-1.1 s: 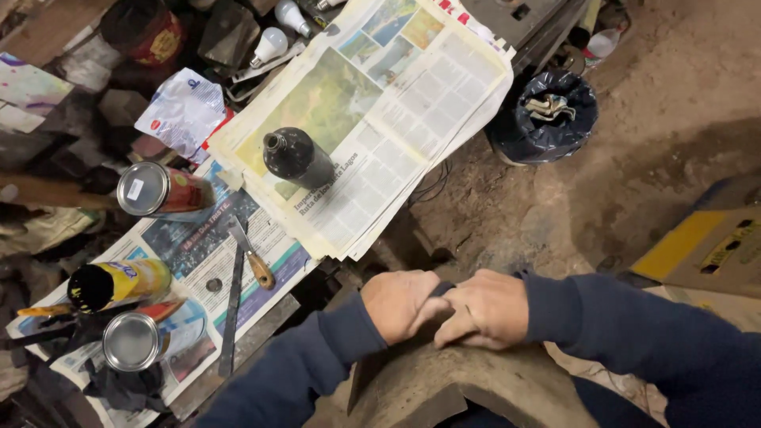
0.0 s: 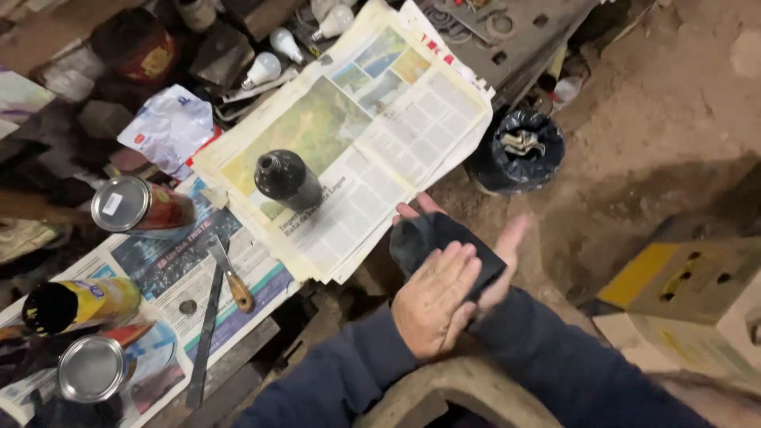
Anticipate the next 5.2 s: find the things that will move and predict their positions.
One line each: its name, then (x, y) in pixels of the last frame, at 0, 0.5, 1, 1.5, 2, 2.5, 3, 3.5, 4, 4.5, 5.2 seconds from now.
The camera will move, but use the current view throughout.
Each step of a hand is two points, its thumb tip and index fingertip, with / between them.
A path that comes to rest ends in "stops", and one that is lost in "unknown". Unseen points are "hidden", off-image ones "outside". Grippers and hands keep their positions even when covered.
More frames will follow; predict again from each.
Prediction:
dark cloth rag: (438, 248) (431, 233) (438, 248) (363, 233) (380, 255) (417, 258) (437, 281) (425, 286) (370, 305) (361, 260) (251, 260)
left hand: (469, 306)/(474, 261) (444, 279)/(451, 238) (421, 256)/(423, 232) (378, 259)/(373, 240) (409, 303)/(410, 276) (419, 288)/(414, 263) (429, 304)/(426, 277) (436, 322)/(439, 300) (304, 282)/(348, 286) (270, 334)/(248, 245) (234, 270)/(249, 252)
right hand: (529, 209)/(417, 196) (524, 223)/(411, 226) (520, 239)/(412, 250) (571, 233)/(428, 217) (407, 318)/(380, 271) (396, 280)/(384, 242) (398, 276)/(384, 239) (407, 274)/(394, 231) (376, 291)/(355, 271) (353, 257)/(343, 246) (234, 287)/(214, 251)

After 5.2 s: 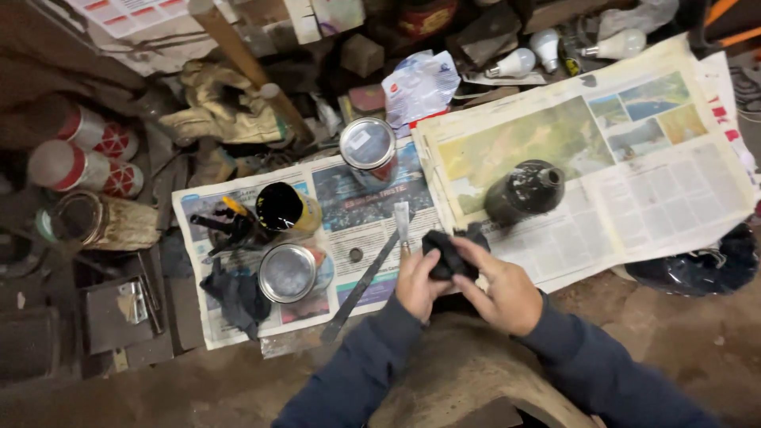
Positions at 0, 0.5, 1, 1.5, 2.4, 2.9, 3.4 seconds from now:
dark cloth rag: (453, 252) (442, 199) (442, 199) (442, 199) hidden hidden hidden
left hand: (433, 253)/(445, 241) (355, 258)/(356, 257) (560, 192)/(560, 167) (561, 189)/(572, 172) outside outside outside
right hand: (458, 278)/(458, 237) (491, 289)/(493, 264) (548, 288)/(548, 250) (570, 287)/(563, 259) outside outside outside

